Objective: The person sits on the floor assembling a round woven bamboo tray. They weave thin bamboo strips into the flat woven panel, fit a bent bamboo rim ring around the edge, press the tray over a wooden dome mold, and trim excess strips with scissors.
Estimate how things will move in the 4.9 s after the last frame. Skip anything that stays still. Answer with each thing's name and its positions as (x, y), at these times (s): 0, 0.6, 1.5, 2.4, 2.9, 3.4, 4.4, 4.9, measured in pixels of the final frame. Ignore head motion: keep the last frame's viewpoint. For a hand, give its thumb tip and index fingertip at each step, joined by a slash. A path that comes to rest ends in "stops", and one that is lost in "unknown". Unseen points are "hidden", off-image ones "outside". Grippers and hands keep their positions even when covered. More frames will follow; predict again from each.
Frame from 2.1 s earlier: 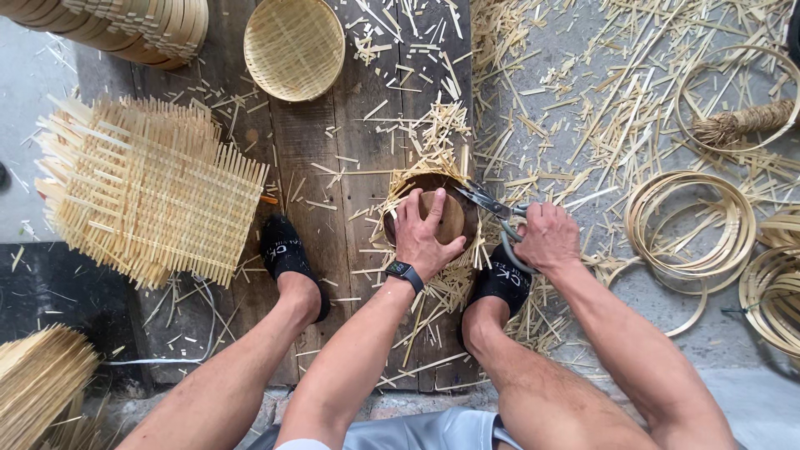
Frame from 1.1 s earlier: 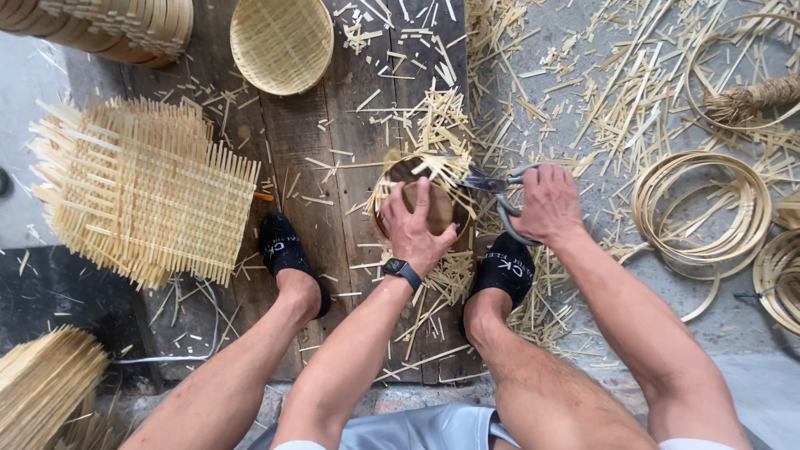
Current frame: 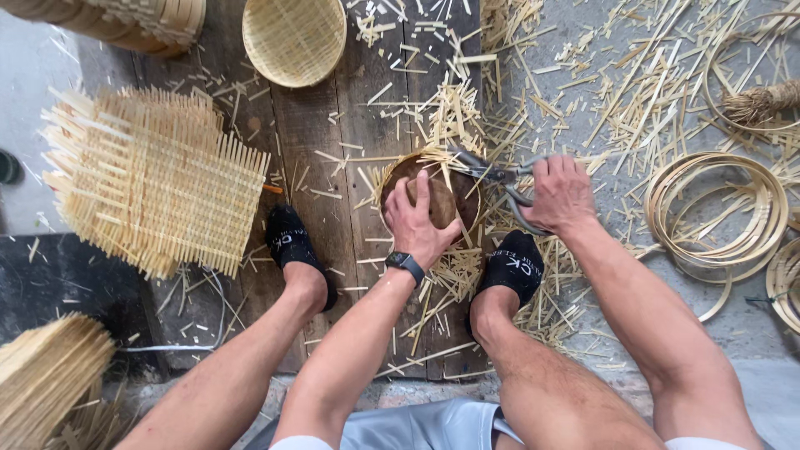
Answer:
large metal scissors: (501, 176) (513, 183) (503, 180) (569, 154) stops
round wooden mold: (430, 200) (430, 201) (432, 204) (449, 219) (444, 217) (446, 205) (473, 191) (537, 221)
round woven bamboo tray: (430, 199) (430, 200) (433, 202) (450, 218) (444, 217) (446, 205) (467, 176) (411, 186)
left hand: (460, 226)/(426, 168) (447, 236)/(445, 173) (441, 238)/(466, 207) (447, 167)/(435, 160) (412, 201)/(395, 191) (402, 209)/(407, 214) (438, 184)/(442, 174) (426, 172)/(400, 151)
right hand: (521, 193)/(544, 177) (533, 190)/(545, 185) (519, 199)/(544, 181) (484, 198)/(489, 200) (489, 224)/(487, 224) (488, 220)/(487, 222) (471, 214)/(481, 196) (569, 238)/(546, 222)

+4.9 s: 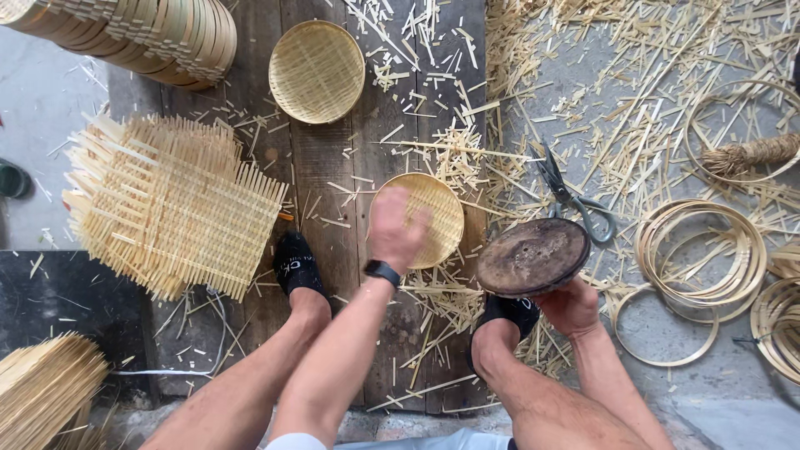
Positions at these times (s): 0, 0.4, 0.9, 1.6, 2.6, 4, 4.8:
round wooden mold: (534, 257) (536, 280) (569, 309) (459, 213) hidden hidden hidden
round woven bamboo tray: (418, 220) (401, 144) (311, 62) (315, 82) stops
woven bamboo panel: (194, 219) (194, 219) (194, 219) (191, 207) (424, 225) (435, 228) (435, 228)
bamboo rim ring: hidden hidden hidden hidden hidden (766, 307) (476, 285)
left hand: (431, 208)/(407, 187) (400, 198)/(408, 188) (336, 115)/(339, 104) (309, 219)/(241, 171) (434, 283)/(431, 251) (404, 221)/(395, 209) (432, 214)/(418, 235)
right hand: (564, 275)/(542, 259) (585, 296)/(551, 270) (612, 309)/(594, 288) (474, 229)/(469, 222) (481, 229)/(485, 217) (684, 316)/(669, 306) (521, 214)/(543, 245)

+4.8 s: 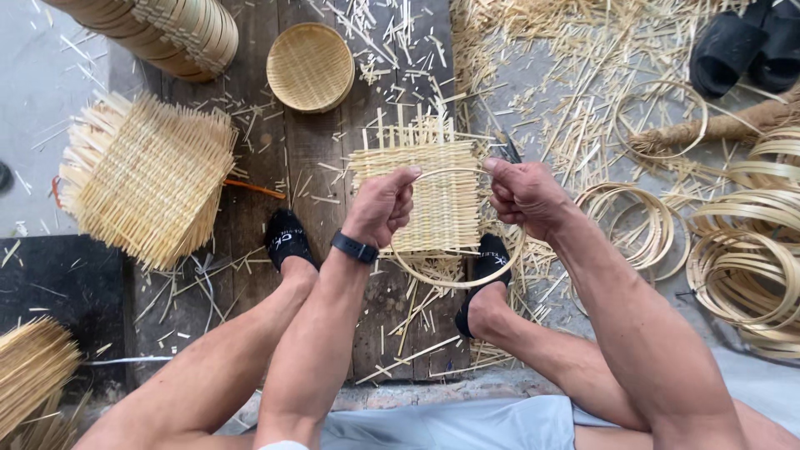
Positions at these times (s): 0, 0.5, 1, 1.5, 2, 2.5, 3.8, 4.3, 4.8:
large metal scissors: (514, 155) (514, 155) (514, 155) (514, 155) (514, 155) (514, 155) (514, 155) (516, 180) (534, 221)
woven bamboo panel: (419, 194) (419, 194) (419, 194) (419, 194) (419, 194) (417, 195) (418, 199) (419, 213) (424, 204)
bamboo rim ring: (455, 228) (437, 215) (414, 203) (413, 204) (415, 204) (419, 204) (416, 205) (413, 220) (418, 213)
left hand: (416, 169)/(404, 188) (381, 174)/(384, 196) (372, 196)/(368, 180) (372, 196)/(367, 187) (373, 197)/(368, 188) (387, 172)/(380, 161) (423, 186)/(411, 159) (384, 260)/(396, 256) (439, 238)/(426, 190)
right hand: (487, 163)/(506, 187) (492, 162)/(501, 189) (454, 196)/(457, 186) (453, 194)/(457, 183) (452, 193)/(457, 186) (399, 240)/(402, 188) (556, 165)/(556, 167) (524, 220)/(541, 198) (514, 237)/(532, 243)

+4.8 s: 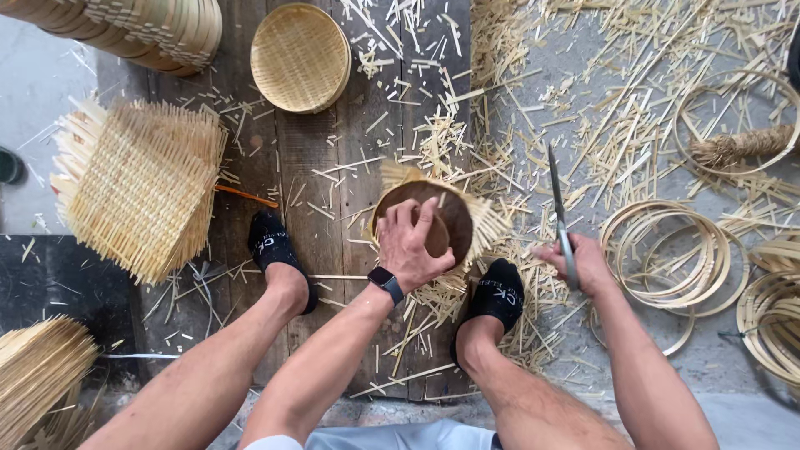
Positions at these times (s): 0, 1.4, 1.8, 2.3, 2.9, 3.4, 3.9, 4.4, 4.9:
large metal scissors: (562, 231) (501, 211) (483, 207) (499, 214) (488, 208) (494, 208) (495, 208) (485, 206) (479, 208)
left hand: (446, 255)/(432, 202) (447, 264)/(449, 211) (445, 248)/(422, 202) (441, 257)/(427, 198) (451, 256)/(427, 199) (432, 268)/(438, 208) (434, 266)/(440, 207) (442, 265)/(448, 211) (417, 274)/(452, 234)
right hand: (535, 252)/(556, 257) (524, 216)/(533, 216) (508, 224)/(522, 214) (522, 215)/(534, 212) (518, 225)/(534, 214) (521, 215)/(529, 212) (514, 216)/(536, 212) (514, 222)/(530, 205) (507, 222)/(525, 214)

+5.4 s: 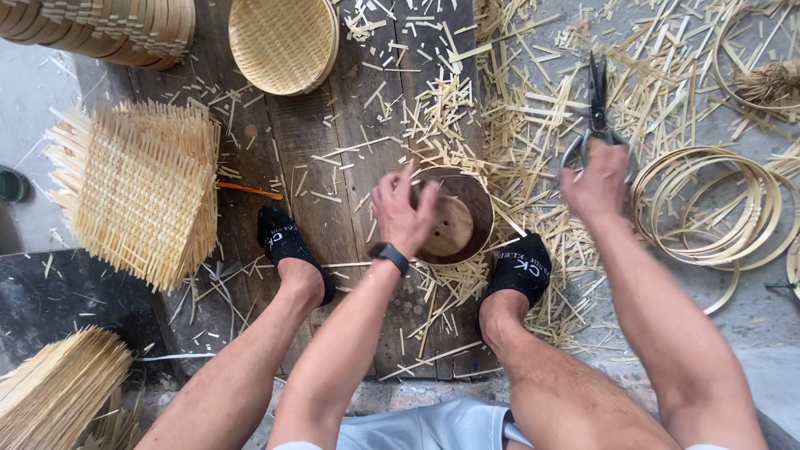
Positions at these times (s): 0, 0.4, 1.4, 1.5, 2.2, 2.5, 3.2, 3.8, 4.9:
round wooden mold: (448, 217) (449, 224) (446, 206) (447, 208) (476, 190) (522, 207) (457, 205) (471, 216) (436, 183)
woven bamboo panel: (448, 215) (450, 221) (446, 206) (447, 208) (463, 178) (411, 191) (366, 87) (277, 22) (276, 33)
woven bamboo panel: (141, 198) (141, 198) (141, 198) (141, 198) (141, 198) (141, 198) (141, 198) (141, 198) (92, 153)
bamboo rim ring: (448, 215) (450, 221) (446, 206) (447, 208) (465, 179) (411, 191) (366, 87) (277, 22) (276, 33)
left hand: (439, 185)/(413, 165) (444, 168)/(434, 163) (410, 227)/(417, 227) (424, 237)/(426, 235) (444, 213)/(437, 185) (363, 160)/(372, 164) (360, 148)/(377, 137) (294, 83)/(306, 69) (144, 188)/(134, 179)
right hand: (563, 170)/(589, 146) (483, 204)/(488, 204) (485, 226)/(481, 226) (479, 229)/(478, 232) (462, 217)/(480, 179) (560, 221)/(526, 200) (490, 215)/(484, 211) (527, 224)/(507, 232) (481, 209)/(473, 223)

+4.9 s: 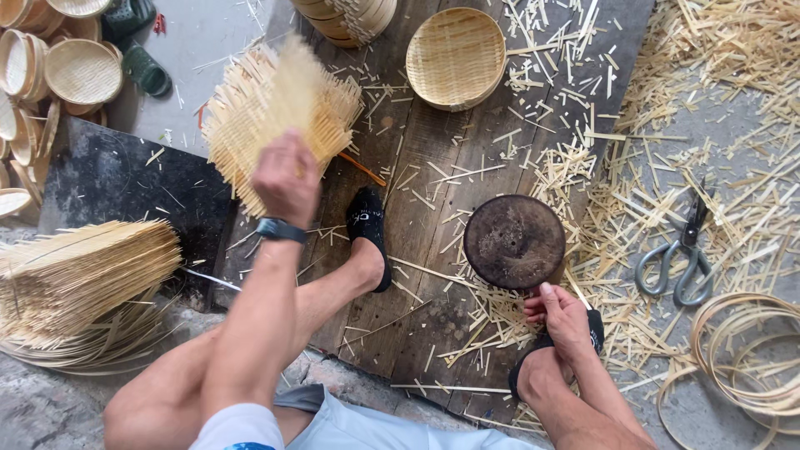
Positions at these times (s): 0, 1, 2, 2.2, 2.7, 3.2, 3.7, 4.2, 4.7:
woven bamboo panel: (290, 100) (516, 259) (525, 270) stops
bamboo rim ring: hidden hidden (753, 378) (779, 371) outside outside outside outside outside
left hand: (300, 142)/(297, 131) (455, 247)/(447, 229) (403, 219)/(394, 203) (409, 215)/(400, 199) (531, 269)/(530, 246) (610, 332)/(604, 297) (762, 405)/(736, 340) (751, 397)/(769, 386) (649, 258)/(642, 332)
right hand: (548, 283)/(532, 292) (565, 282)/(581, 275) (750, 433)/(750, 424) (749, 412)/(748, 393) outside outside outside outside (647, 365)/(666, 356)

